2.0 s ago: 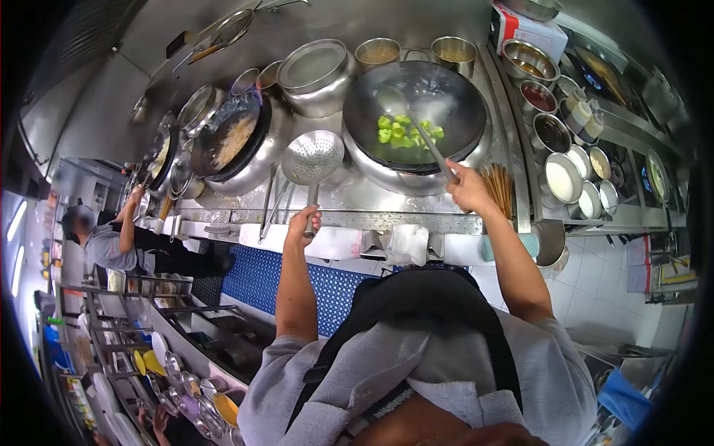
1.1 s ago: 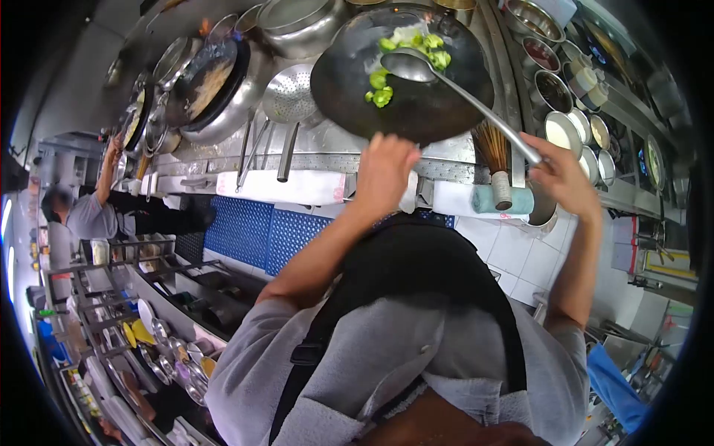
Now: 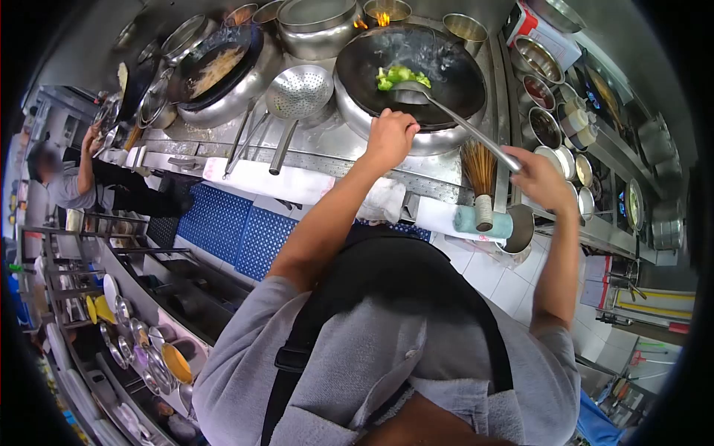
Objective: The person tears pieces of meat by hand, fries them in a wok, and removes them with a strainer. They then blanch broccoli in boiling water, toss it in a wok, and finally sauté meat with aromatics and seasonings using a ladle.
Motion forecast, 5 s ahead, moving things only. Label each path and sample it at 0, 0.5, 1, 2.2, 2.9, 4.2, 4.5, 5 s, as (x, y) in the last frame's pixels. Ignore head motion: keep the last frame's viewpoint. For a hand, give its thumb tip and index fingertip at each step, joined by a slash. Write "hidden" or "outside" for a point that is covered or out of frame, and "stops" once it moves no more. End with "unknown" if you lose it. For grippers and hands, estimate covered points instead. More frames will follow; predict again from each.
long steel ladle: (411, 94) (427, 38) (415, 60) (422, 67) (444, 34) (194, 286) (151, 349) (154, 393)
black stir-fry wok: (411, 76) (413, 73) (409, 78) (412, 71) (432, 87) (203, 344) (192, 383) (206, 361)
broccoli florets: (402, 78) (410, 79) (410, 79) (409, 75) (422, 87) (187, 308) (150, 358) (159, 383)
small white cloth: (384, 200) (384, 200) (387, 192) (388, 116) (432, 149) (256, 405) (241, 423) (248, 423)
left hand: (415, 131)/(413, 129) (408, 125)/(409, 117) (376, 190)/(365, 177) (376, 102)/(388, 110) (413, 140)/(416, 141) (266, 358)/(263, 354) (245, 384)/(242, 379) (259, 376)/(257, 370)
right hand: (516, 179)/(505, 148) (474, 148)/(480, 123) (410, 182)/(415, 170) (466, 183)/(471, 167) (500, 184)/(497, 164) (305, 321)/(291, 307) (216, 369)/(210, 357) (177, 380)/(164, 375)

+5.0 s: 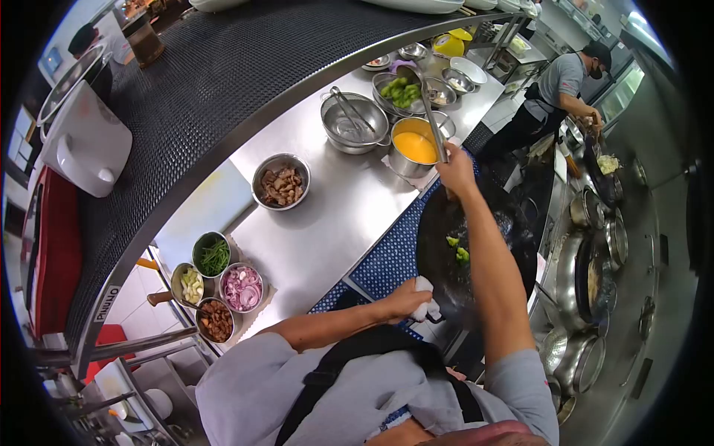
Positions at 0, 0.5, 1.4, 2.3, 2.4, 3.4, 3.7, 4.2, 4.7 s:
long steel ladle: (406, 86) (538, 129) (481, 225) (545, 106) (593, 173) outside outside outside (535, 424)
black stir-fry wok: (474, 254) (471, 245) (480, 275) (515, 268) (530, 294) (530, 430) (530, 428) (534, 422) (534, 422)
small white cloth: (424, 299) (428, 291) (436, 298) (464, 299) (475, 312) (515, 412) (515, 411) (507, 358) (502, 357)
left hand: (430, 298)/(433, 294) (435, 289)/(438, 284) (448, 295)/(446, 293) (469, 304)/(469, 302) (478, 317)/(482, 313) (520, 418)/(518, 419) (523, 417)/(517, 417) (520, 366)/(516, 355) (510, 361)/(515, 351)
right hand: (440, 162)/(446, 144) (507, 269)/(518, 249) (498, 344)/(494, 324) (526, 244)/(532, 225) (544, 301)/(552, 282) outside outside outside outside

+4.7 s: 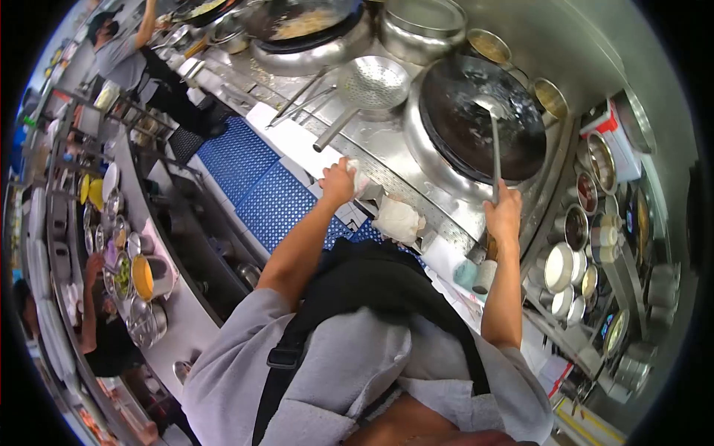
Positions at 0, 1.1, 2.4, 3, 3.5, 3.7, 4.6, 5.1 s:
mesh strainer with wooden handle: outside outside outside (313, 4) (272, 10) (272, 13) (278, 6) (271, 16)
left hand: (356, 170)/(347, 159) (264, 281)/(264, 285) (229, 262)/(232, 263) (237, 259)/(240, 257) (236, 258)/(239, 257) (235, 254)/(239, 253) (233, 255)/(237, 255) (229, 243)/(232, 245)
right hand: (491, 202)/(503, 179) (400, 273)/(403, 277) outside (314, 39)/(315, 35) (300, 40)/(299, 21) (309, 45)/(304, 26) (307, 39)/(309, 27) (303, 35)/(297, 18)

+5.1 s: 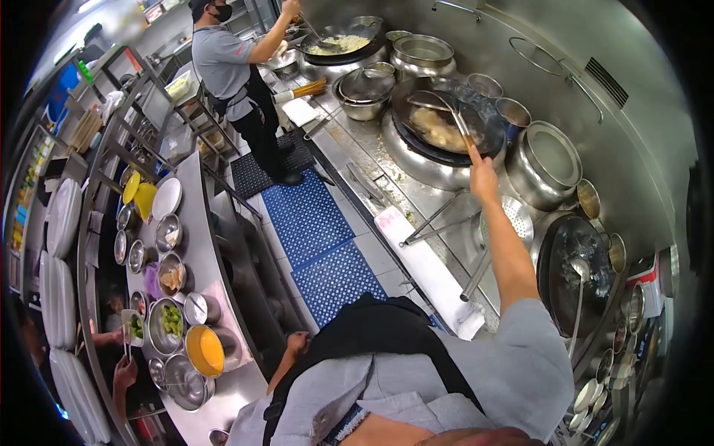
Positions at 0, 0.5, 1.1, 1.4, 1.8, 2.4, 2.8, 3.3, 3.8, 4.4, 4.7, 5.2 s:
mesh strainer with wooden handle: (435, 114) (449, 130) (443, 119) (444, 125) stops
small steel bowl: (172, 273) (172, 273) (172, 273) (169, 274) (180, 267) (179, 267) (177, 267) (182, 264) (230, 183) (479, 189) (453, 121) (442, 84)
small steel bowl: (168, 233) (168, 233) (168, 233) (168, 233) (168, 233) (176, 227) (175, 211) (171, 226) (170, 237) stops
pale meat pieces: (171, 278) (171, 278) (171, 278) (168, 278) (180, 270) (186, 268) (187, 267) (191, 258) (264, 222) (393, 166) (452, 144) (449, 123)
white tofu slices: (171, 236) (171, 236) (171, 236) (171, 236) (171, 236) (177, 238) (170, 224) (183, 267) (218, 192) (365, 139) (449, 120) (451, 91)
left hand: (307, 331)/(310, 333) (312, 333)/(313, 337) (195, 266)/(199, 262) (178, 276)/(182, 275) (192, 271)/(197, 272) (193, 270)/(196, 272) (193, 268)/(195, 270) (199, 270)/(200, 270) (241, 209)/(242, 214) (469, 197)/(467, 197) (433, 135)/(433, 139) (431, 98)/(428, 95)
right hand: (477, 166)/(478, 143) (459, 223)/(466, 192) (422, 210)/(437, 191) (301, 217)/(300, 209) (176, 224)/(184, 228) (184, 222)/(187, 223) (184, 212)/(187, 214) (174, 228)/(178, 229) (224, 198)/(220, 177) (479, 192)/(493, 187) (469, 139)/(484, 125) (517, 266)/(522, 260)

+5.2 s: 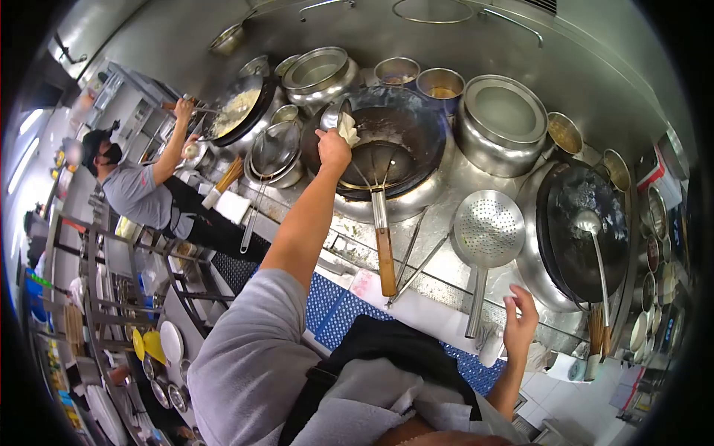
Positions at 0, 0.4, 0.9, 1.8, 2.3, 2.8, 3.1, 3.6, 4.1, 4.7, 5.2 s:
long steel ladle: (587, 223) (587, 223) (587, 223) (587, 223) (587, 223) (587, 223) (593, 246) (602, 285) (602, 285) hidden hidden
small steel bowl: (337, 120) (254, 45) (249, 309) (187, 378) (187, 378) (187, 378) (187, 378) (187, 378) (187, 378) hidden hidden
pale meat pieces: (376, 146) (368, 128) (368, 128) (368, 128) (368, 128) (368, 128) hidden hidden hidden hidden hidden
white tofu slices: (348, 129) (364, 145) hidden hidden hidden hidden hidden hidden hidden hidden hidden
left hand: (337, 138)/(333, 136) (262, 71)/(252, 71) (247, 356)/(250, 351) (358, 398)/(362, 396) (454, 398)/(450, 396) (450, 412)/(445, 415) (460, 391)/(458, 391) outside outside outside outside
right hand: (510, 301)/(514, 289) (481, 407)/(478, 408) (495, 364)/(494, 360) (514, 379)/(517, 376) (543, 408)/(540, 396) (616, 353)/(625, 334) (602, 341)/(610, 324) (514, 429)/(504, 426) (511, 433)/(501, 431) outside outside

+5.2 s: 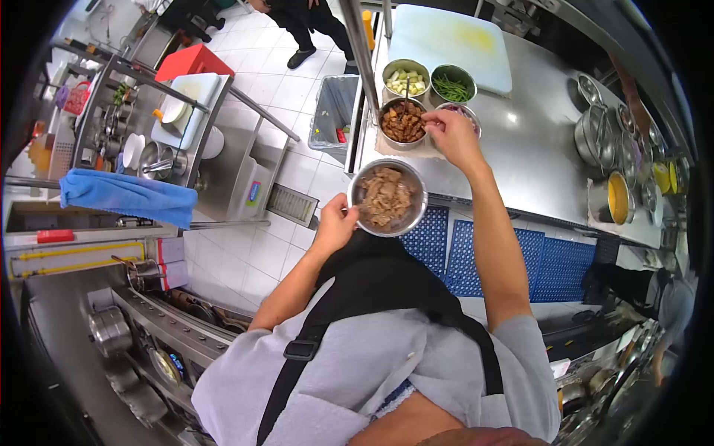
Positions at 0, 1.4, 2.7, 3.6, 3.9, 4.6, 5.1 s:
steel bowl of brown meat slices: (387, 197) (352, 154) (367, 151) (373, 152) (376, 154) (506, 230) (483, 440)
pale aromatic pieces: hidden hidden hidden hidden hidden (517, 230) (482, 445)
left hand: (357, 207)/(355, 211) (326, 171)/(321, 179) (335, 166)/(329, 173) (337, 164)/(332, 171) (338, 167)/(333, 174) (477, 208)/(469, 206) (491, 429)/(489, 423)
right hand: (430, 129)/(428, 117) (406, 93)/(392, 79) (397, 94)/(399, 90) (396, 91)/(397, 87) (395, 86)/(396, 81) (516, 238)/(519, 225) outside

